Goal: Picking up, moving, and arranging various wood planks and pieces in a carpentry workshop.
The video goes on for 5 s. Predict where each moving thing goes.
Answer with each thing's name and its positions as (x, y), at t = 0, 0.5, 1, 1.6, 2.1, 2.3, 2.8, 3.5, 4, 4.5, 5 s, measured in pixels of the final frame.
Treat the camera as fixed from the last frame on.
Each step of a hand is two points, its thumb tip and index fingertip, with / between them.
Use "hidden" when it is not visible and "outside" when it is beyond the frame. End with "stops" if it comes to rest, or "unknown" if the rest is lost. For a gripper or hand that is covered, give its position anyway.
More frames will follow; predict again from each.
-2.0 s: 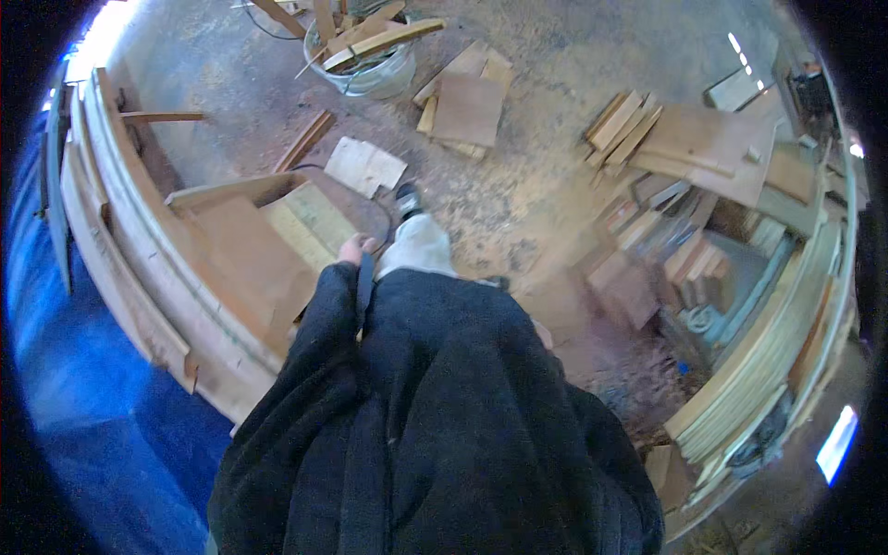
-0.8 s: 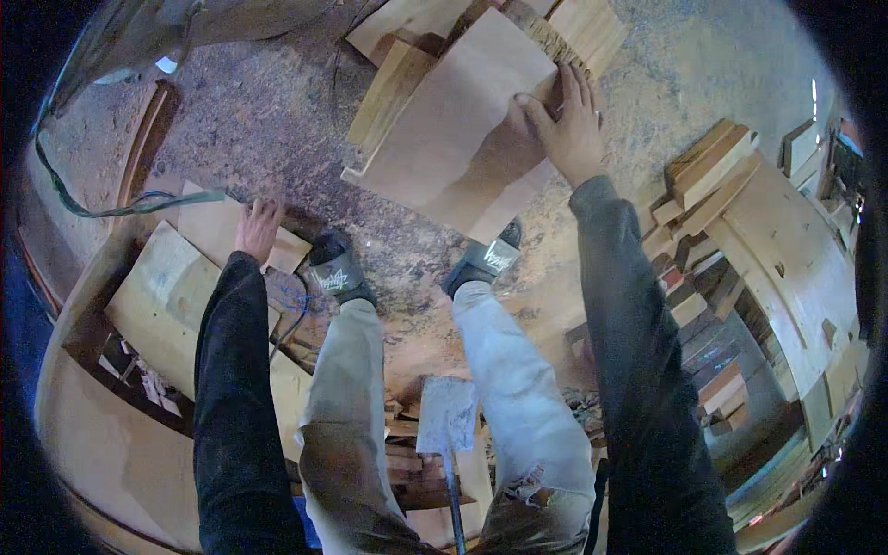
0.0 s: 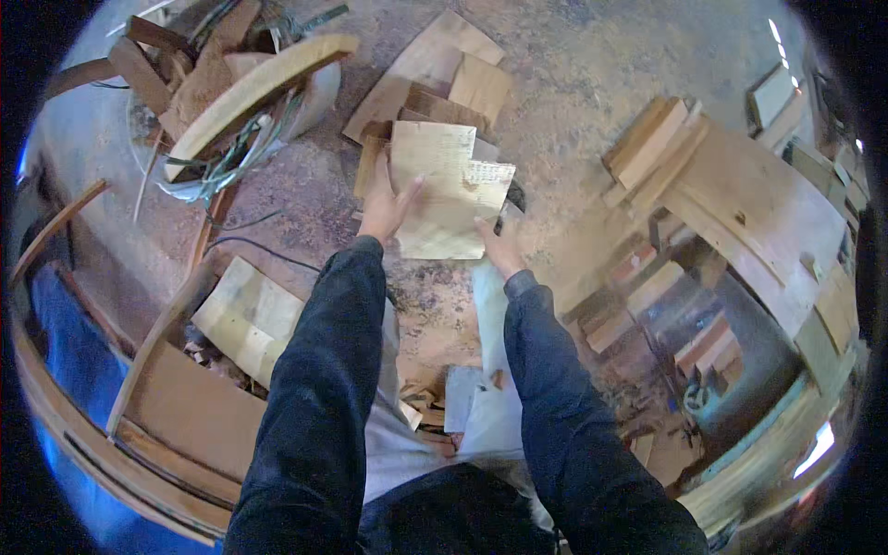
pale notched plywood piece: (444, 191) (434, 175) (442, 175) hidden hidden hidden hidden hidden hidden hidden hidden
reddish-brown plywood sheet: (402, 185) (381, 193) (391, 198) (386, 188) (383, 180) (383, 180) (375, 171) (369, 173) hidden hidden hidden
long light plywood board: (416, 69) (416, 69) (415, 74) (491, 86) (448, 163) (451, 165) (447, 167) (449, 171) (527, 179) (838, 235) hidden
stack of wood offcuts: (444, 111) (444, 111) (444, 111) (444, 111) (444, 111) (373, 164) (373, 161) (369, 161) (390, 141) (823, 126) hidden
rough weathered wood slab: (444, 108) (444, 108) (444, 108) (444, 108) (444, 108) (444, 108) (391, 109) hidden hidden hidden hidden
left hand: (414, 173)/(388, 148) (399, 95)/(383, 82) (398, 71)/(382, 73) (434, 93)/(423, 95) (346, 142)/(341, 153) (364, 137)/(364, 146) (357, 138)/(365, 153) (362, 154)/(358, 164) (343, 161)/(341, 170) unknown
right hand: (478, 221)/(505, 207) (439, 201)/(493, 195) (455, 201)/(504, 194) (508, 195)/(515, 203) (501, 177)/(485, 179) (488, 180)/(480, 185) (488, 180)/(476, 176) (483, 197)/(471, 190) (566, 265)/(558, 246) (816, 332)/(810, 295) unknown

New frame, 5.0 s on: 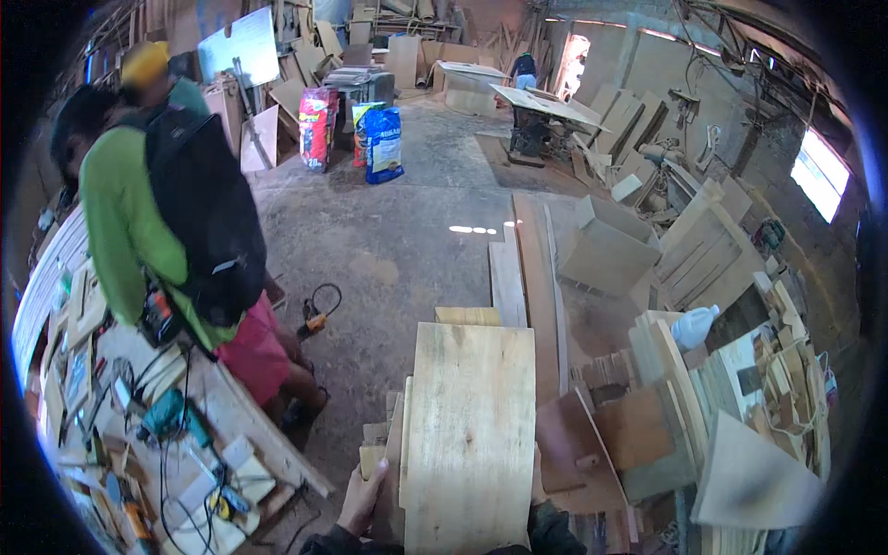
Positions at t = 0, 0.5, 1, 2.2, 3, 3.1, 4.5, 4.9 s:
long light plywood board: (472, 433) (476, 241) (472, 148) (460, 81) (469, 69) (470, 69) (536, 77) (547, 79)
stack of wood offcuts: (390, 447) (422, 251) (437, 153) (442, 83) (455, 69) (457, 68) (530, 75) (540, 77)
left hand: (383, 462)/(386, 460) (421, 240)/(423, 257) (437, 138)/(441, 148) (442, 79)/(443, 85) (454, 66)/(455, 70) (456, 65)/(457, 70) (529, 74)/(530, 77) (539, 76)/(539, 78)
right hand: (536, 444)/(508, 437) (522, 246)/(503, 255) (501, 155)/(491, 161) (475, 80)/(469, 85) (476, 71)/(473, 72) (478, 71)/(475, 71) (539, 77)/(540, 81) (551, 79)/(551, 83)

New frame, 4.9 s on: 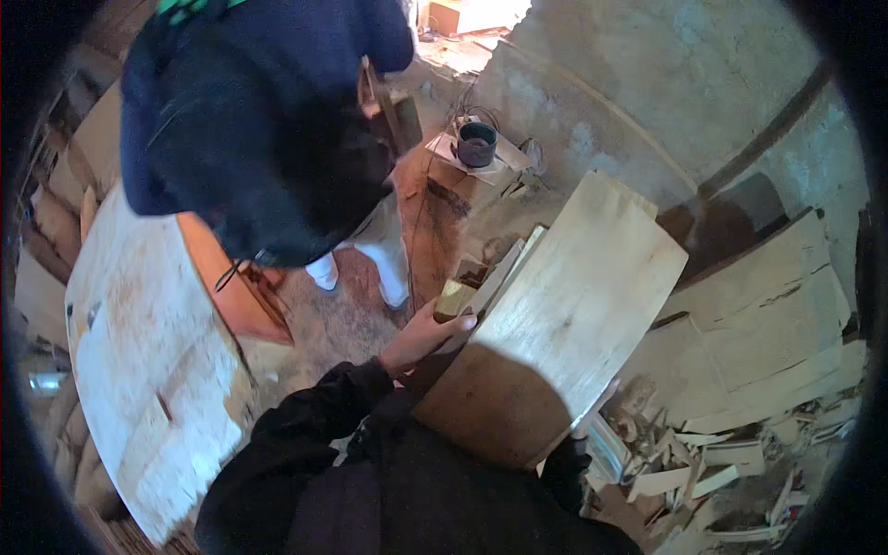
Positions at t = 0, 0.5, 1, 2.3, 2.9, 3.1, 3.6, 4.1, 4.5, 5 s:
long light plywood board: (558, 322) (511, 183) (485, 90) outside outside outside outside outside (592, 11) (656, 53)
stack of wood offcuts: (475, 291) (444, 174) (430, 89) outside outside outside outside outside outside (651, 44)
left hand: (469, 322)/(467, 309) (443, 174)/(440, 179) (430, 85)/(426, 95) outside/(399, 5) outside outside outside outside (574, 1)/(574, 8) (646, 42)/(646, 48)
right hand: (619, 378)/(598, 344) (583, 227)/(560, 218) (545, 114)/(526, 117) (446, 2)/(444, 11) outside outside/(493, 1) outside outside/(545, 1) (599, 16)/(598, 22) (655, 53)/(653, 60)

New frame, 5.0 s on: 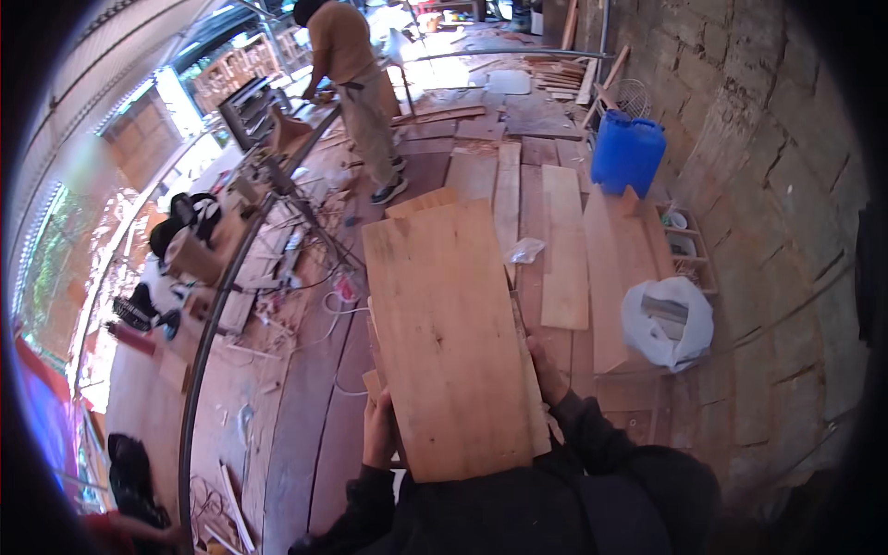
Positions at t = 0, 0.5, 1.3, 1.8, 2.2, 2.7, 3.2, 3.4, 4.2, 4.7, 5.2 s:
long light plywood board: (447, 340) (479, 195) (491, 101) (455, 59) (413, 58) (385, 64) (376, 72) (374, 70) (374, 41) (405, 44) (458, 72)
stack of wood offcuts: (376, 372) (419, 177) (444, 82) (425, 52) (393, 58) (376, 64) (369, 67) (367, 66) (379, 56) stops
left hand: (384, 394)/(394, 385) (417, 184)/(420, 194) (440, 69)/(441, 81) (426, 48)/(425, 56) (397, 55)/(398, 63) (380, 61)/(381, 71) (370, 62)/(373, 70) (368, 62)/(371, 72) (384, 37)/(378, 41) (422, 38)/(419, 46) (449, 53)/(451, 60)
right hand: (529, 342)/(512, 345) (521, 183)/(509, 189) (500, 74)/(500, 84) (472, 39)/(468, 50) (428, 41)/(425, 51) (394, 48)/(392, 57) (378, 56)/(378, 63) (375, 55)/(376, 62) (385, 48)/(380, 48) (402, 37)/(394, 43) (441, 57)/(438, 60)

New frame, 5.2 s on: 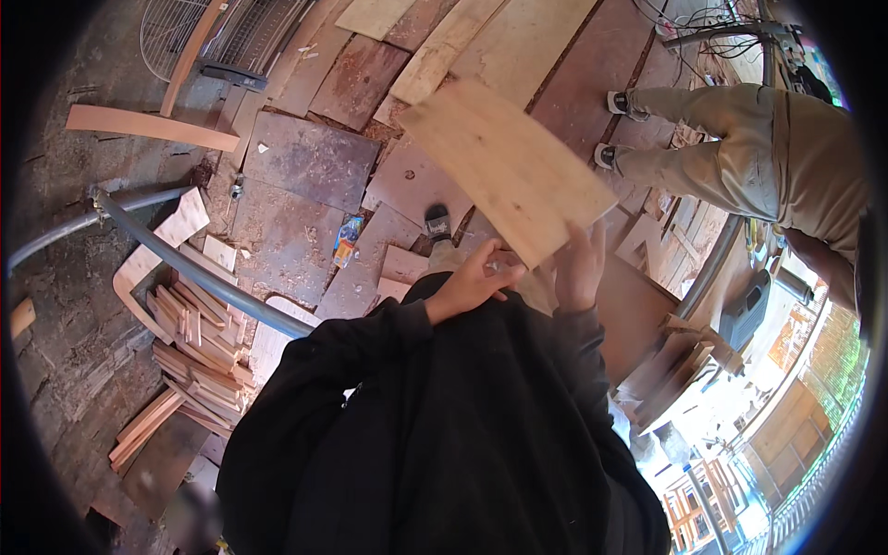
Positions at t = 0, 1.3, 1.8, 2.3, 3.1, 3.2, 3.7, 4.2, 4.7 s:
long light plywood board: (506, 169) (483, 143) (469, 137) (459, 136) (437, 158) (436, 156) (457, 158) (469, 170) (343, 208)
left hand: (514, 270)/(510, 247) (453, 254)/(443, 229) (431, 219)/(423, 190) (433, 237)/(417, 224) (320, 347)/(308, 336) (321, 345)/(309, 333) (321, 335)/(313, 326) (321, 336)/(315, 326) (330, 331)/(321, 320)
right hand: (571, 228)/(590, 202) (517, 232)/(514, 232) (487, 148)/(496, 135) (487, 164)/(482, 154) (468, 180)/(459, 164) (472, 179)/(464, 163) (491, 176)/(486, 165) (496, 187)/(498, 183) (399, 202)/(399, 193)

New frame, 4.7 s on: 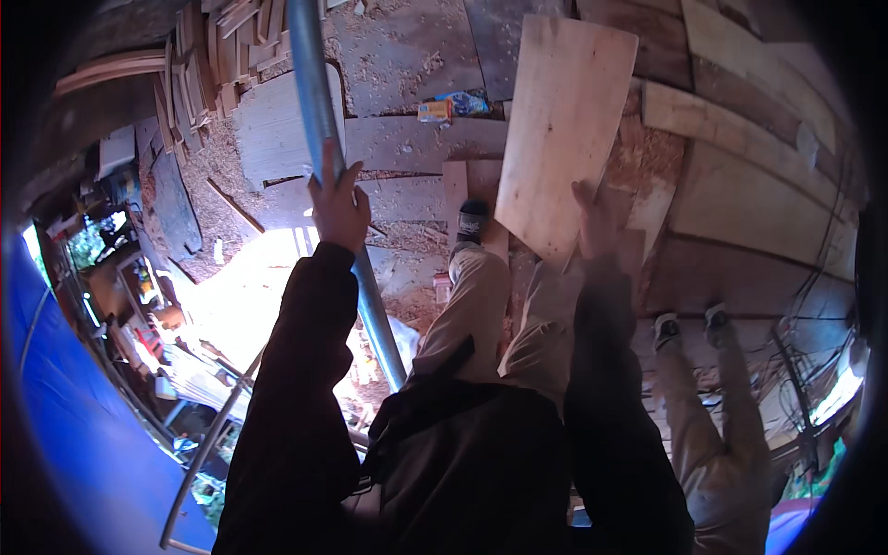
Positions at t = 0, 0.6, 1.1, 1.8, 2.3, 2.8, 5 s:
pale notched plywood piece: hidden hidden outside outside outside (304, 521) outside
long light plywood board: (563, 136) (666, 360) (655, 349) (655, 451) outside (346, 553) outside
left hand: (355, 190)/(360, 168) (481, 162)/(514, 154) (659, 285)/(648, 240) (653, 409)/(629, 359) outside outside/(514, 549) (525, 550)/(535, 534)
right hand: (577, 185)/(582, 173) (590, 418)/(619, 391) (512, 538)/outside outside outside (325, 513)/(323, 512) outside

